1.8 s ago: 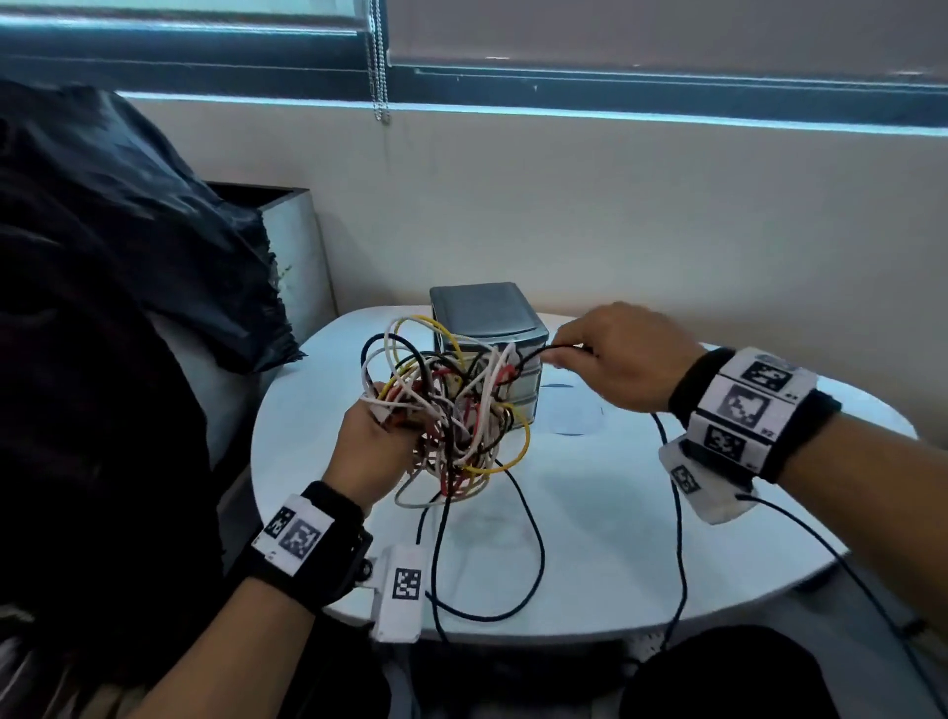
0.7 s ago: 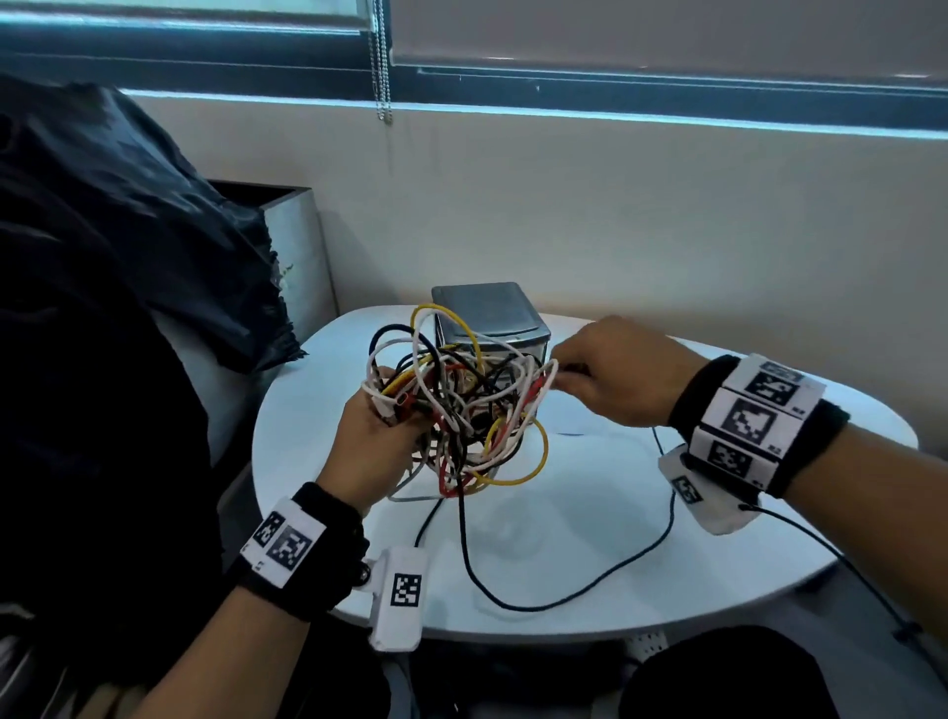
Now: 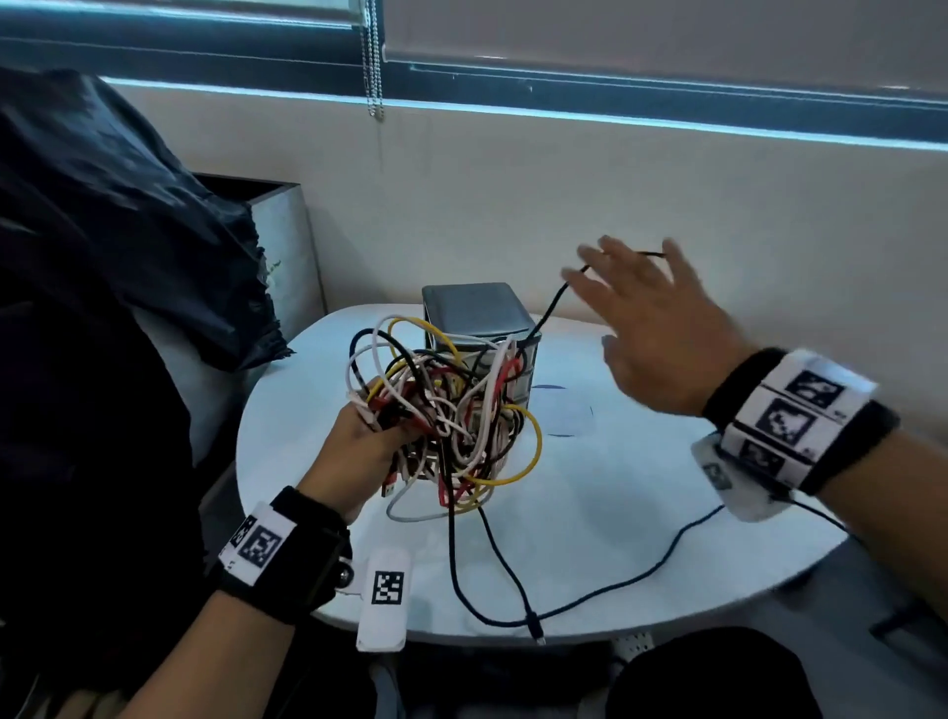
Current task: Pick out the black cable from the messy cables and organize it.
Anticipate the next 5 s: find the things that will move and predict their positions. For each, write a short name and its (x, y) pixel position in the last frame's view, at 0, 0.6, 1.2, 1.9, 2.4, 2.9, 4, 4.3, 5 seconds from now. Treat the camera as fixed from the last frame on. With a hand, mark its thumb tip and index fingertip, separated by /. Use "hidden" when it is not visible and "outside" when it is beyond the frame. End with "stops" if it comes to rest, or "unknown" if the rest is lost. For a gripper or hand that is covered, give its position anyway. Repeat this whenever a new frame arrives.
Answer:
tangled bundle of multicolored cables: (441, 411) (450, 436) (431, 411) (479, 382) (446, 449) (418, 413) (475, 489) (511, 434) (539, 428)
long black cable: (681, 534) (701, 568) (692, 374) (749, 503) (729, 452) (679, 427) (702, 461) (702, 422) (710, 404)
left hand: (427, 414)/(439, 396) (426, 445)/(442, 427) (402, 426)/(423, 411) (468, 413)/(475, 402) (423, 455)/(439, 446) (409, 429)/(413, 418) (464, 509)/(467, 505) (504, 449)/(501, 443) (521, 432)/(532, 418)
right hand: (620, 349)/(583, 284) (528, 379)/(529, 383) (760, 85)/(770, 89) (538, 296)/(548, 326) (663, 189)/(649, 212) (525, 413)/(537, 435) (553, 579)/(549, 580) (545, 507)/(546, 495) (564, 388)/(560, 393)

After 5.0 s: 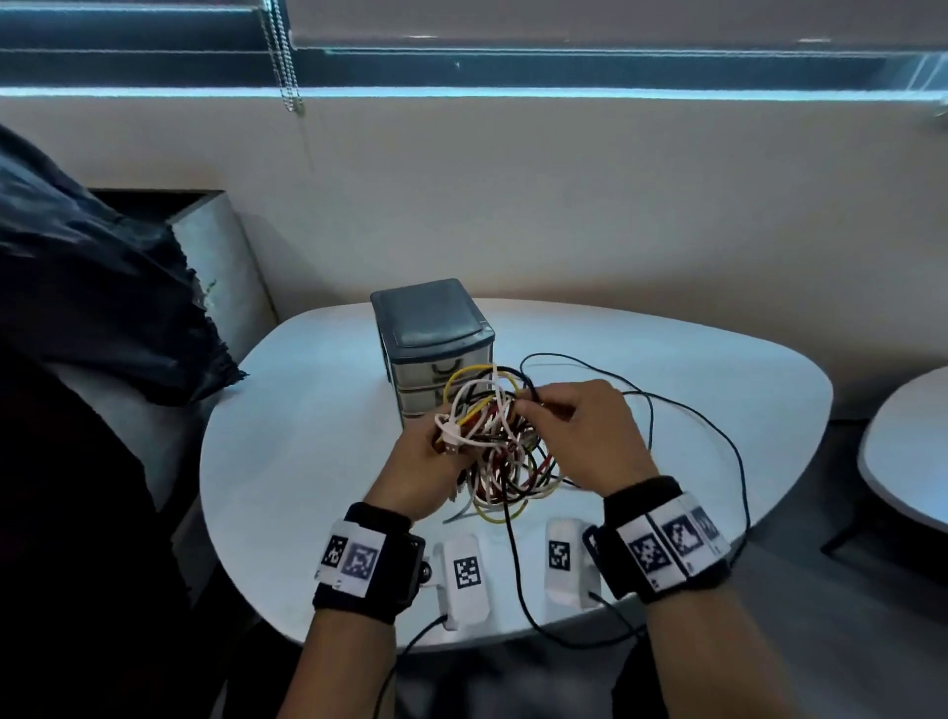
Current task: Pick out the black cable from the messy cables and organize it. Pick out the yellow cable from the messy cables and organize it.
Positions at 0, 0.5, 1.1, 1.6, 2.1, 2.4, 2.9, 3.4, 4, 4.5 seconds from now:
tangled bundle of multicolored cables: (496, 440) (461, 472) (434, 454) (395, 437) (428, 411) (366, 419) (273, 442) (342, 429) (383, 415) (487, 424)
long black cable: (652, 403) (594, 396) (606, 404) (596, 408) (632, 404) (629, 407) (619, 401) (622, 399) (590, 382) (637, 386)
left hand: (480, 445)/(487, 433) (440, 466)/(438, 465) (413, 451)/(415, 454) (368, 436)/(366, 444) (402, 415)/(402, 412) (345, 426)/(340, 422) (267, 445)/(271, 449) (325, 433)/(319, 430) (358, 418)/(362, 414) (466, 439)/(456, 410)
right hand: (515, 401)/(512, 405) (633, 199)/(633, 190) (488, 480)/(480, 479) (632, 450)/(636, 464) (483, 435)/(496, 431) (477, 473)/(481, 496) (620, 393)/(626, 413) (536, 459)/(552, 454) (597, 326)/(592, 332) (520, 422)/(520, 397)

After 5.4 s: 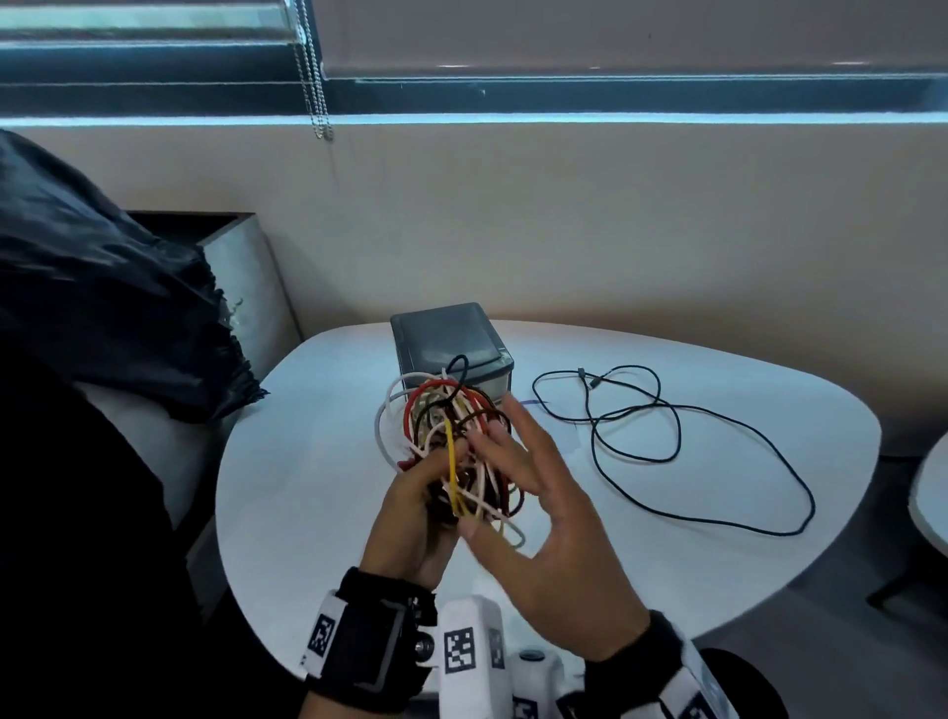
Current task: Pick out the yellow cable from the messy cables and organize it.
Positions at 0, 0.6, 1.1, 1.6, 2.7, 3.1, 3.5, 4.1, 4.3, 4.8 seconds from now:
tangled bundle of multicolored cables: (452, 442) (444, 448) (438, 458) (431, 468) (476, 475) (490, 482) (475, 446) (508, 475) (494, 489) (442, 463)
thin black cable: hidden hidden (515, 461) (520, 458) hidden hidden hidden hidden hidden (585, 476)
left hand: (475, 459)/(490, 446) (452, 447)/(478, 443) unknown
right hand: (468, 518)/(507, 403) (521, 473)/(529, 450) (525, 471)/(514, 468) (530, 473)/(527, 472) (567, 475)/(553, 464) (555, 474)/(543, 474) (514, 492)/(542, 410) (558, 442)/(536, 420) (547, 448)/(561, 390) (643, 429)/(649, 440)

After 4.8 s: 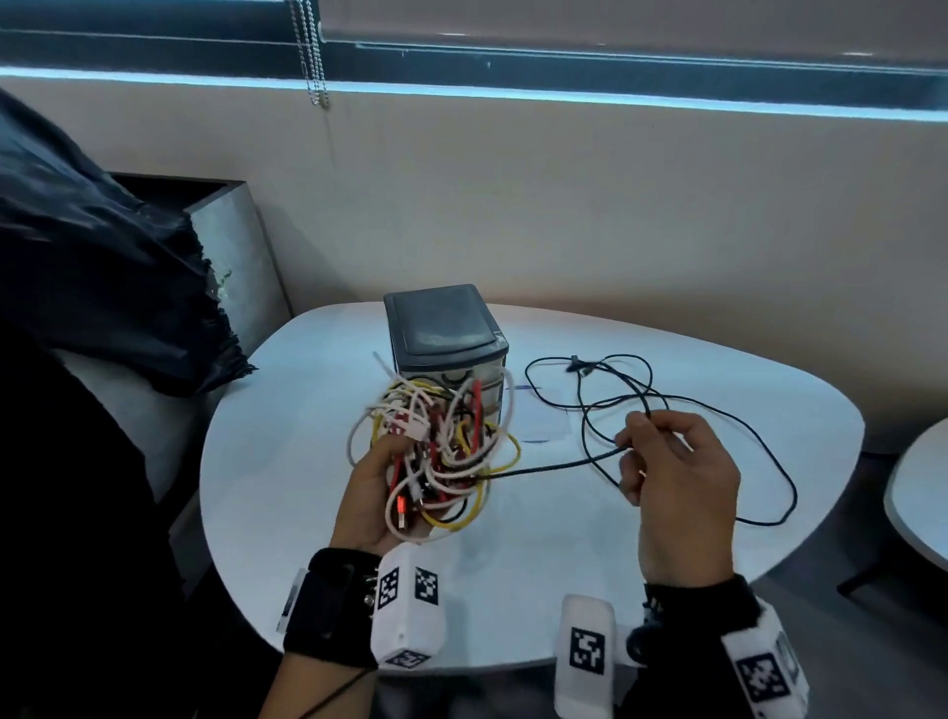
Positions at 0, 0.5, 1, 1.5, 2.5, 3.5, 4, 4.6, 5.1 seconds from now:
tangled bundle of multicolored cables: (434, 445) (419, 421) (437, 414) (427, 421) (431, 427) (441, 443) (479, 450) (501, 447) (518, 456)
thin black cable: (578, 463) (510, 506) (475, 532) (479, 555) (580, 458) (532, 535) (563, 539) (544, 598) (528, 575)
left hand: (422, 439)/(450, 429) (408, 418)/(422, 398) (440, 438)/(447, 422) (426, 435)/(436, 418) (418, 416)/(461, 413) (413, 434)/(446, 396) (450, 433)/(463, 418) (492, 442)/(461, 406) (511, 454)/(488, 417)
right hand: (639, 417)/(644, 429) (508, 491)/(499, 509) (473, 472)/(478, 491) (471, 477)/(488, 514) (498, 463)/(478, 478) (522, 433)/(529, 356) (533, 413)/(525, 414) (519, 459)/(516, 464) (511, 467)/(517, 470)

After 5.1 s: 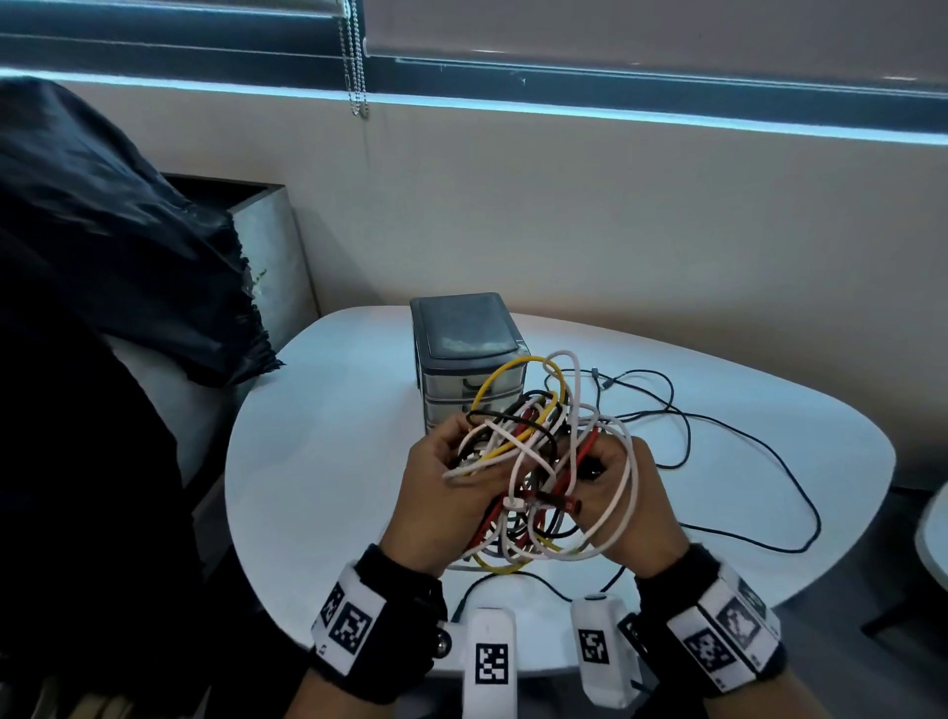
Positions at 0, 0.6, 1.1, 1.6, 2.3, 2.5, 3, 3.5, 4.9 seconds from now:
tangled bundle of multicolored cables: (536, 463) (549, 467) (506, 445) (491, 419) (499, 439) (480, 432) (489, 450) (438, 456) (470, 424)
thin black cable: (541, 580) (540, 583) (538, 585) (546, 387) (537, 429) (573, 422) (549, 507) (669, 398) (707, 559)
left hand: (530, 459)/(508, 423) (547, 459)/(514, 432) (520, 453)/(493, 412) (498, 426)/(466, 403) (494, 438)/(472, 420) (469, 436)/(447, 418) (484, 442)/(467, 432) (430, 444)/(405, 439) (483, 435)/(449, 407)
right hand: (529, 473)/(534, 476) (633, 437)/(627, 437) (491, 379)/(507, 396) (562, 387)/(569, 402) (532, 418)/(559, 441) (587, 387)/(599, 413) (520, 421)/(520, 429) (775, 300)/(764, 313) (512, 437)/(509, 451)

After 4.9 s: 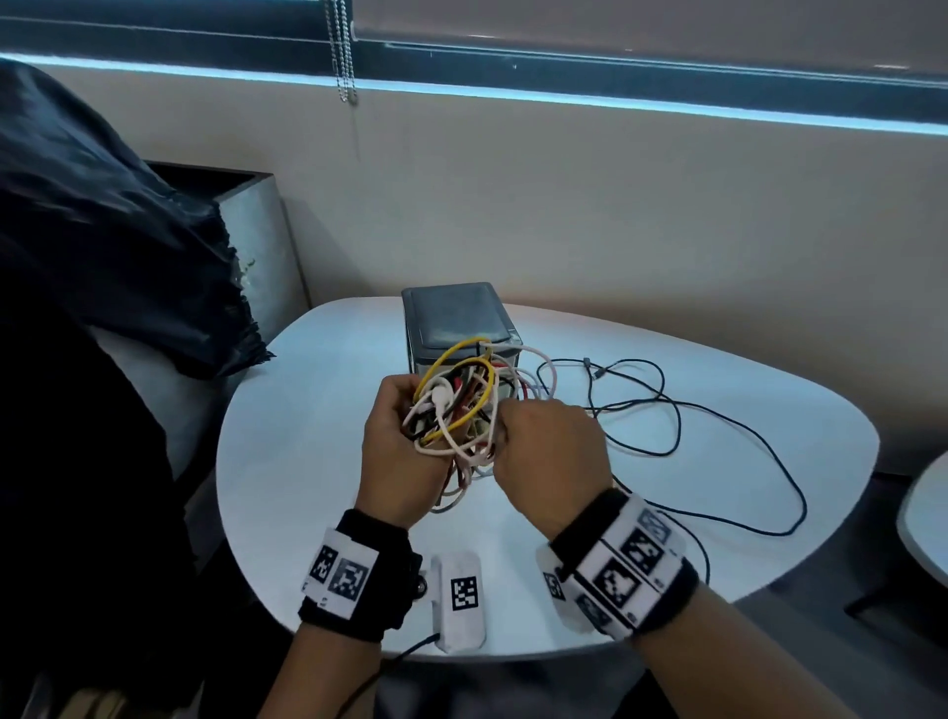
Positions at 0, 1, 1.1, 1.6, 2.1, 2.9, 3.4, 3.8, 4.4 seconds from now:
tangled bundle of multicolored cables: (462, 412) (406, 391) (409, 390) (437, 398) (442, 428) (421, 416) (374, 398) (418, 401) (394, 380)
thin black cable: (696, 541) (444, 510) (438, 512) (510, 463) (551, 482) (478, 526) (561, 518) (486, 535) (450, 492)
left hand: (475, 423)/(441, 396) (392, 384)/(413, 378) (400, 396)/(420, 384) (433, 405)/(461, 385) (414, 419)/(441, 415) (401, 401)/(435, 390) (361, 380)/(384, 381) (385, 386)/(425, 377) (344, 370)/(394, 353)
right hand: (505, 425)/(502, 439) (586, 399)/(580, 405) (548, 425)/(542, 430) (532, 413)/(545, 424) (533, 399)/(581, 436) (481, 418)/(473, 440) (599, 440)/(599, 459) (460, 430)/(447, 406) (442, 473)/(439, 461)

